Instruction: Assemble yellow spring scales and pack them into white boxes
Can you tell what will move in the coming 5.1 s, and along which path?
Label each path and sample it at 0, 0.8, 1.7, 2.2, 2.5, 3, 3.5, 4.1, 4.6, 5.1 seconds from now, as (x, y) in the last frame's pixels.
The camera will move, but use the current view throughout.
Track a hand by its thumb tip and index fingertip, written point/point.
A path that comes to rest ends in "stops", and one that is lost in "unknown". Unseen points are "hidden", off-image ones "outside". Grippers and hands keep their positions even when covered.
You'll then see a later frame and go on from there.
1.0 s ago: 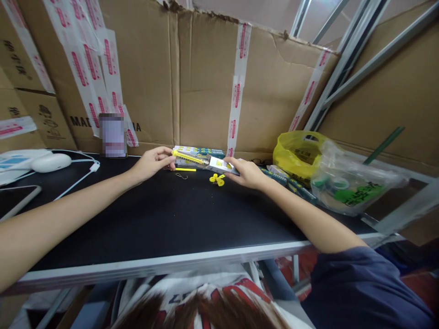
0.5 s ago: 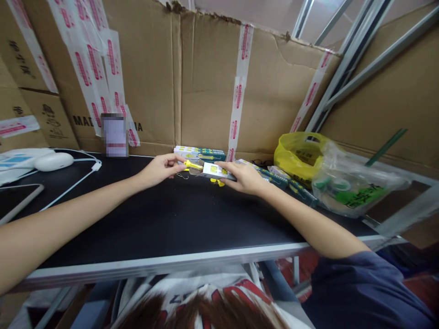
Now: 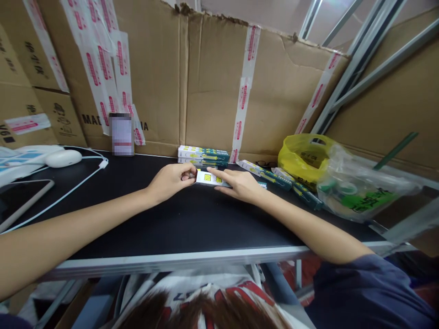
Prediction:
white and green box: (225, 181) (228, 179) (229, 178) (227, 179) (226, 181) (226, 182) (226, 189) (219, 181) (204, 168) (198, 167)
left hand: (195, 180)/(193, 178) (198, 172)/(194, 168) (199, 172)/(192, 176) (198, 173)/(193, 174) (197, 173)/(195, 175) (197, 175)/(195, 178) (193, 188)/(194, 189) (201, 185)/(189, 183) (174, 157)/(175, 158) (171, 159)/(169, 161)
right hand: (217, 188)/(210, 169) (219, 186)/(219, 172) (220, 184)/(220, 170) (217, 186)/(217, 171) (217, 188)/(214, 171) (217, 188)/(213, 170) (215, 194)/(210, 179) (215, 188)/(212, 173) (234, 181)/(225, 168) (233, 175)/(237, 164)

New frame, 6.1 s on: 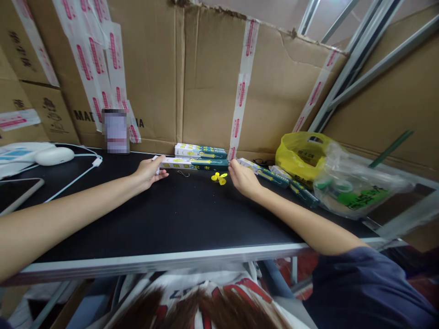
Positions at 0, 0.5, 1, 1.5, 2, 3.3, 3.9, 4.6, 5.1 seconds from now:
white and green box: (193, 164) (204, 159) (222, 178) (226, 173) (221, 176) (223, 171) (220, 168) (220, 169) (218, 165)
left hand: (165, 158)/(164, 161) (174, 150)/(171, 154) (197, 188)/(193, 186) (193, 181)/(197, 178) (195, 176)/(196, 177) (196, 172)/(194, 176) (189, 158)/(187, 161) (188, 157)/(186, 163) (188, 157)/(183, 163)
right hand: (230, 168)/(228, 170) (231, 167)/(243, 163) (243, 181)/(237, 174) (240, 179)/(236, 172) (240, 180)/(236, 174) (242, 176)/(240, 169) (240, 177)/(239, 168) (235, 179)/(236, 173) (232, 181)/(234, 174)

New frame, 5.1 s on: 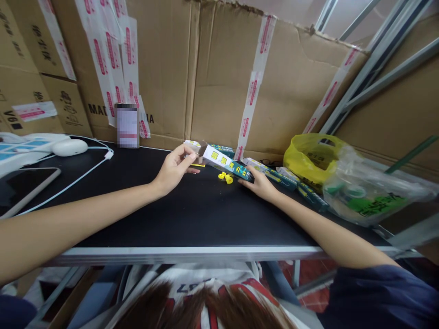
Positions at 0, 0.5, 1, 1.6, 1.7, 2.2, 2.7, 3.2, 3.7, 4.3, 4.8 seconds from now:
white and green box: (227, 164) (229, 166) (227, 167) (227, 173) (226, 172) (227, 177) (231, 167) (229, 165) (223, 165) (224, 167) (224, 163)
left hand: (199, 155)/(193, 160) (202, 156)/(195, 160) (201, 158)/(195, 160) (202, 161)/(197, 166) (200, 160)/(197, 164) (209, 173)/(206, 178) (205, 165)/(206, 159) (202, 163)/(199, 163) (197, 154)/(192, 149) (196, 152)/(191, 152) (185, 139)/(192, 148)

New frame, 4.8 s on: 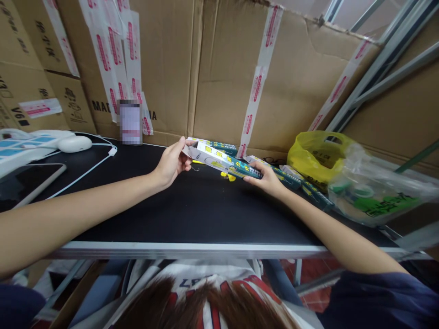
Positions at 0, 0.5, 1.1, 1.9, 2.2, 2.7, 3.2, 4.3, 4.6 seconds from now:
white and green box: (226, 161) (225, 163) (221, 165) (220, 174) (219, 173) (218, 165) (214, 166) stops
left hand: (187, 135)/(194, 145) (195, 151)/(192, 149) (188, 147)/(192, 147) (201, 169)/(199, 145) (200, 162)/(191, 163) (196, 153)/(187, 162) (192, 151)/(184, 160) stops
right hand: (243, 179)/(247, 172) (242, 181)/(244, 173) (239, 182)/(242, 172) (241, 176)/(239, 172) (252, 162)/(243, 171) (255, 165)/(257, 162) (253, 171)/(258, 166) (251, 174)/(247, 175) (252, 173)/(249, 174)

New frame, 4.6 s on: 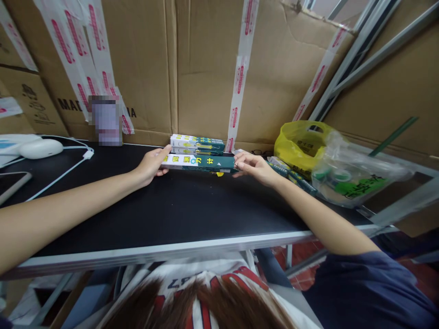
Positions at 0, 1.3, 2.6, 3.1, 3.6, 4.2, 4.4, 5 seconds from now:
white and green box: (200, 162) (215, 162) (217, 168) (221, 163) (221, 165) (220, 174) (220, 173) (214, 171)
left hand: (173, 146)/(170, 157) (190, 167)/(194, 160) (189, 169)/(191, 161) (186, 164)/(188, 171) (186, 170)/(191, 172) (190, 183)/(192, 190) (190, 180)/(193, 183) (188, 179)/(194, 178)
right hand: (238, 166)/(236, 167) (244, 159)/(250, 161) (236, 175)/(238, 164) (237, 171)/(240, 163) (238, 173)/(238, 164) (239, 179)/(239, 171) (240, 179)/(240, 172) (235, 179)/(236, 170)

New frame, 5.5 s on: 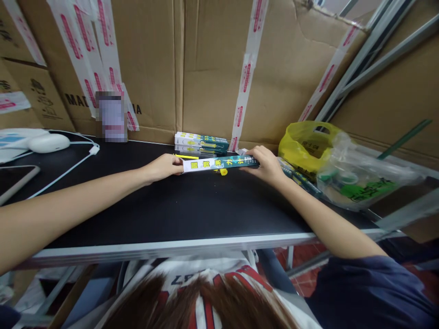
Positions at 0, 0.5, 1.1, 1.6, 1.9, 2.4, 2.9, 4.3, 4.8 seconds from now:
white and green box: (219, 164) (222, 165) (241, 159) (249, 147) (249, 134) (244, 143) (238, 148) (221, 161) (228, 155)
yellow spring scale: hidden hidden (196, 167) (184, 150) (192, 152) (190, 141) (184, 149) (181, 155) (189, 148)
left hand: (188, 171)/(187, 174) (189, 176)/(187, 179) (172, 175)/(166, 175) (183, 156)/(180, 157) (185, 158)/(182, 159) (184, 146)/(178, 154) (182, 153)/(176, 154) (186, 155)/(182, 148) (186, 153)/(182, 152)
right hand: (240, 168)/(244, 158) (241, 169)/(246, 158) (256, 164)/(261, 156) (261, 158)/(266, 153) (261, 153)/(264, 155) (258, 155)/(261, 146) (257, 155)/(257, 147) (240, 171)/(242, 161) (245, 167)/(248, 157)

